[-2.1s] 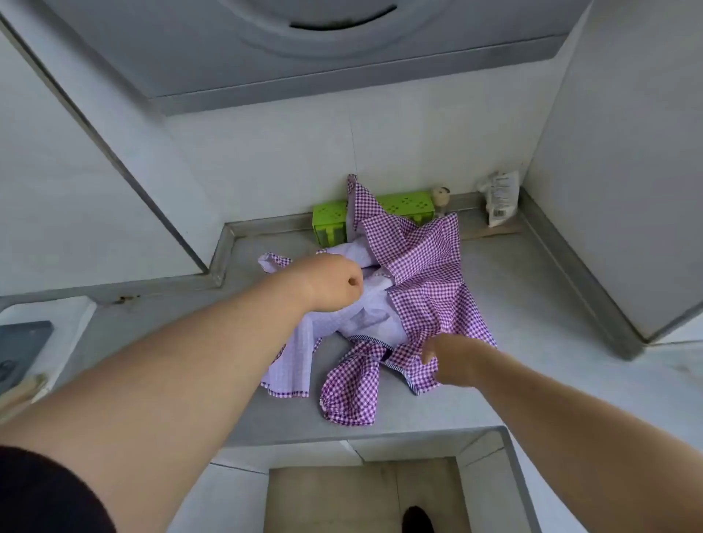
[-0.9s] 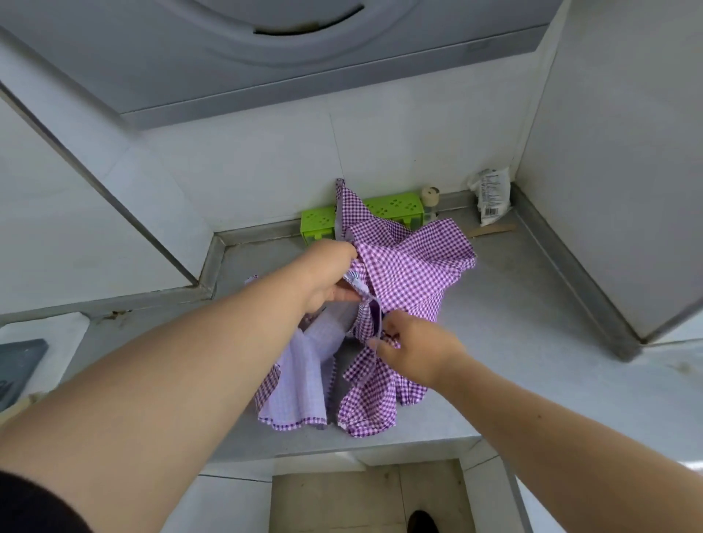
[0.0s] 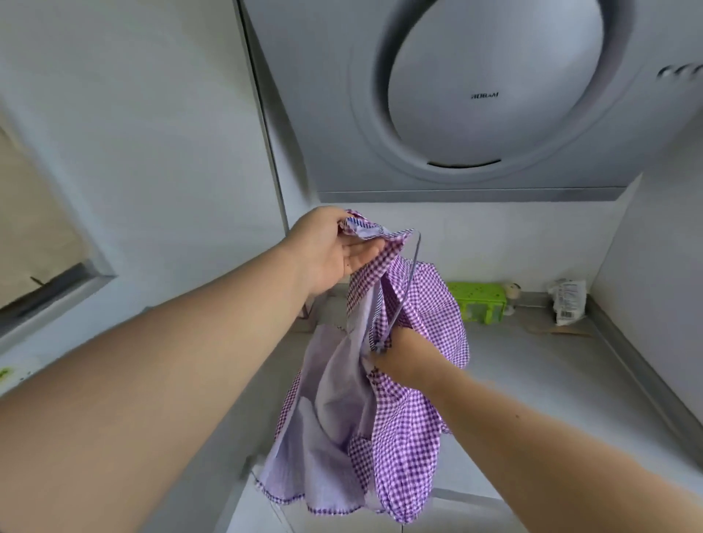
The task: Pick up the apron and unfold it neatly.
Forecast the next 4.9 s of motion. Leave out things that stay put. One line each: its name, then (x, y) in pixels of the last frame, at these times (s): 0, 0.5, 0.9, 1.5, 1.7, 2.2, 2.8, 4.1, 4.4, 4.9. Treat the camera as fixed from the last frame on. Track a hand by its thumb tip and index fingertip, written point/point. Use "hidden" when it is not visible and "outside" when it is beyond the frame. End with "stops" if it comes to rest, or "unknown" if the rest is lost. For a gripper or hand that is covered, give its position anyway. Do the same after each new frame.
purple checkered apron: (368, 379) (308, 398) (316, 393) (385, 397) (409, 409) (413, 396) (396, 408) (373, 408) (340, 399) (325, 393)
left hand: (353, 222)/(372, 229) (206, 193)/(215, 191) (174, 166)/(200, 171) (352, 287)/(323, 269) (428, 341)/(387, 316) (392, 276)/(382, 305) (388, 277)/(405, 282) (423, 297)/(417, 284) (366, 243)/(379, 244) (328, 248)/(338, 255)
right hand: (368, 354)/(378, 350) (422, 306)/(421, 310) (428, 265)/(416, 277) (442, 235)/(437, 265) (424, 231)/(416, 262) (464, 284)/(481, 286) (430, 317)/(462, 332) (413, 258)/(428, 277) (400, 335)/(411, 333) (425, 318)/(406, 319)

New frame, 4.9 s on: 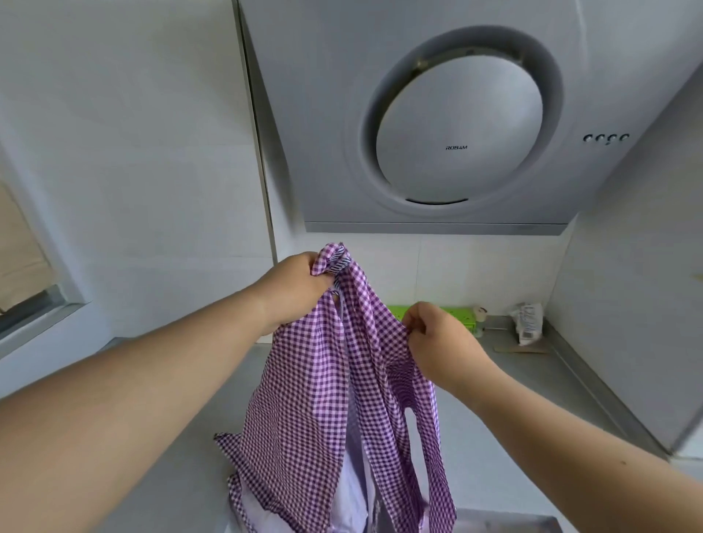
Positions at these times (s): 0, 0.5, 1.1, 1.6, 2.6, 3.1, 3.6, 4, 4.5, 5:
purple checkered apron: (335, 401) (336, 402) (380, 406) (417, 425) (431, 414) (393, 428) (399, 528) outside outside outside
left hand: (335, 269)/(342, 276) (312, 270)/(327, 285) (356, 295)/(364, 308) (363, 348)/(366, 341) (437, 335)/(426, 319) (374, 333)/(366, 334) (293, 463)/(282, 459) (303, 510)/(289, 517) outside (315, 485)/(306, 495)
right hand: (419, 331)/(403, 332) (438, 367)/(433, 373) (515, 358)/(505, 325) (475, 326)/(484, 331) (445, 317)/(442, 319) (458, 348)/(465, 359) (497, 515)/(512, 516) (467, 498)/(462, 489) (557, 505)/(547, 496) (560, 508)/(574, 524)

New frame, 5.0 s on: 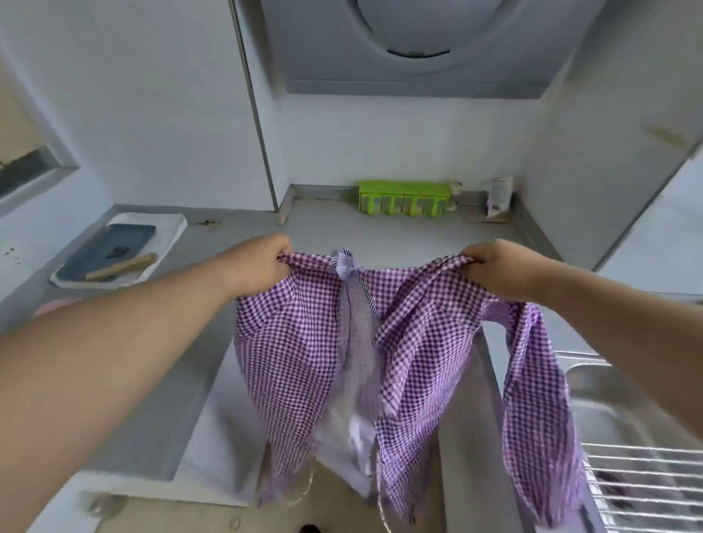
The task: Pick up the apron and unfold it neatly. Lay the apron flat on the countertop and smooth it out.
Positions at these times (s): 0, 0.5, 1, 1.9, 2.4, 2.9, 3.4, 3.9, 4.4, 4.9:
purple checkered apron: (390, 363) (354, 301) (369, 252) (389, 257) (385, 270) (383, 270) (372, 269) (357, 265) stops
left hand: (290, 263)/(283, 264) (283, 176)/(279, 197) (310, 146)/(306, 168) (332, 185)/(317, 186) (349, 264)/(349, 242) (352, 269)/(352, 241) (354, 262)/(350, 237) (306, 261)/(284, 243) (286, 265)/(288, 270) (291, 252)/(286, 267)
right hand: (461, 266)/(468, 275) (443, 186)/(448, 188) (435, 151)/(450, 169) (430, 200)/(434, 206) (416, 217)/(405, 214) (389, 217)/(392, 220) (357, 245)/(360, 235) (353, 261)/(354, 236) stops

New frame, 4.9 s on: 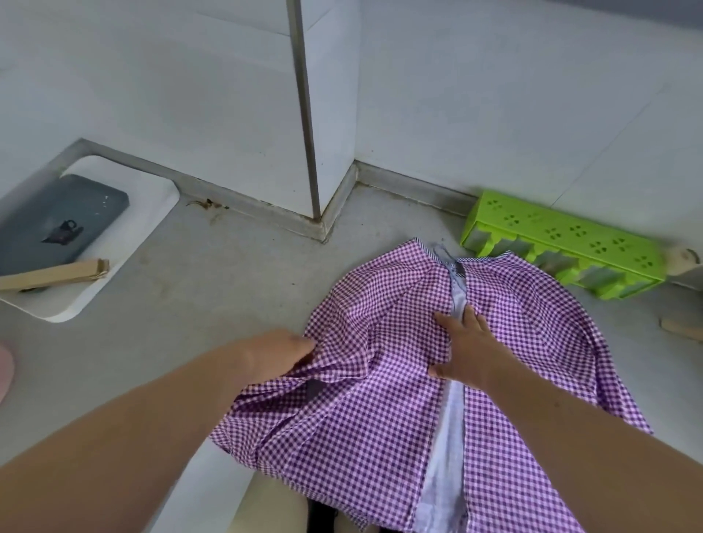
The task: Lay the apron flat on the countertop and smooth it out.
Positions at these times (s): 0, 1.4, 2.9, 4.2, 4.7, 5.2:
purple checkered apron: (428, 390) (406, 359) (406, 371) (435, 380) (440, 391) (433, 389)
left hand: (316, 344)/(305, 355) (214, 254)/(207, 258) (315, 372)/(306, 374) (351, 447)/(396, 369) (357, 453)/(406, 372) (359, 454)/(404, 373)
right hand: (426, 367)/(440, 306) (390, 373)/(415, 306) (391, 373)/(417, 324) (438, 478)/(428, 438) (454, 511)/(437, 500) (445, 441)/(444, 386)

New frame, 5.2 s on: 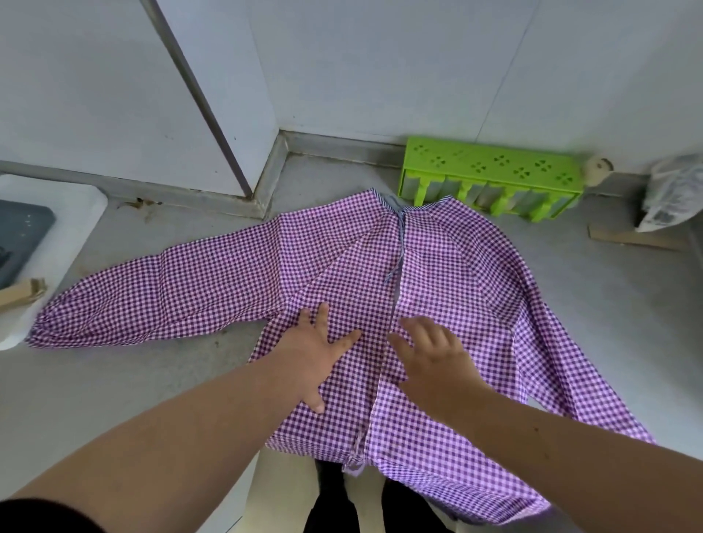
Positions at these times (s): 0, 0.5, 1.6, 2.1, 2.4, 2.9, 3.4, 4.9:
purple checkered apron: (384, 335) (399, 335) (429, 320) (434, 313) (424, 313) (427, 321) (422, 321) (412, 328)
left hand: (324, 408)/(358, 327) (394, 370)/(407, 308) (443, 355)/(504, 306) (499, 371)/(510, 305) (482, 373)/(500, 299) (477, 375)/(501, 302) (474, 380)/(499, 305) (447, 368)/(475, 296)
right hand: (399, 379)/(392, 331) (439, 355)/(437, 320) (674, 399)/(659, 392) (647, 363)/(635, 344) (608, 396)/(604, 379) (587, 386)/(587, 401) (533, 391)/(528, 395) (545, 365)/(540, 349)

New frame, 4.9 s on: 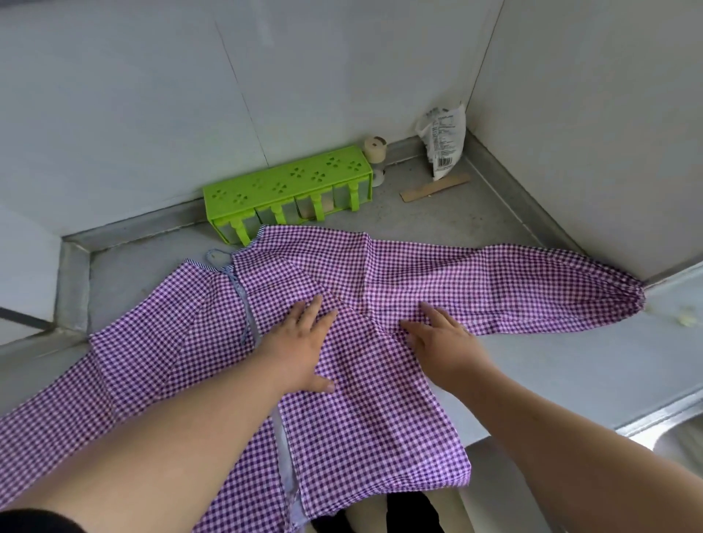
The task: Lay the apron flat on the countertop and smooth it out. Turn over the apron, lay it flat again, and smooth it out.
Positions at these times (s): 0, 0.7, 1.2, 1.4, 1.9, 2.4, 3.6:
purple checkered apron: (286, 368) (291, 376) (275, 377) (274, 378) (270, 379) (275, 372) (235, 384)
left hand: (336, 385)/(330, 303) (273, 345)/(253, 304) (234, 377)/(201, 320) (236, 379)/(202, 320) (198, 345)/(183, 309) (170, 329)/(154, 324) outside/(39, 318)
right hand: (408, 333)/(403, 319) (344, 365)/(335, 301) (314, 369)/(297, 307) (313, 376)/(301, 304) (326, 358)/(318, 298) (324, 281)/(325, 241) (311, 209)/(307, 199)

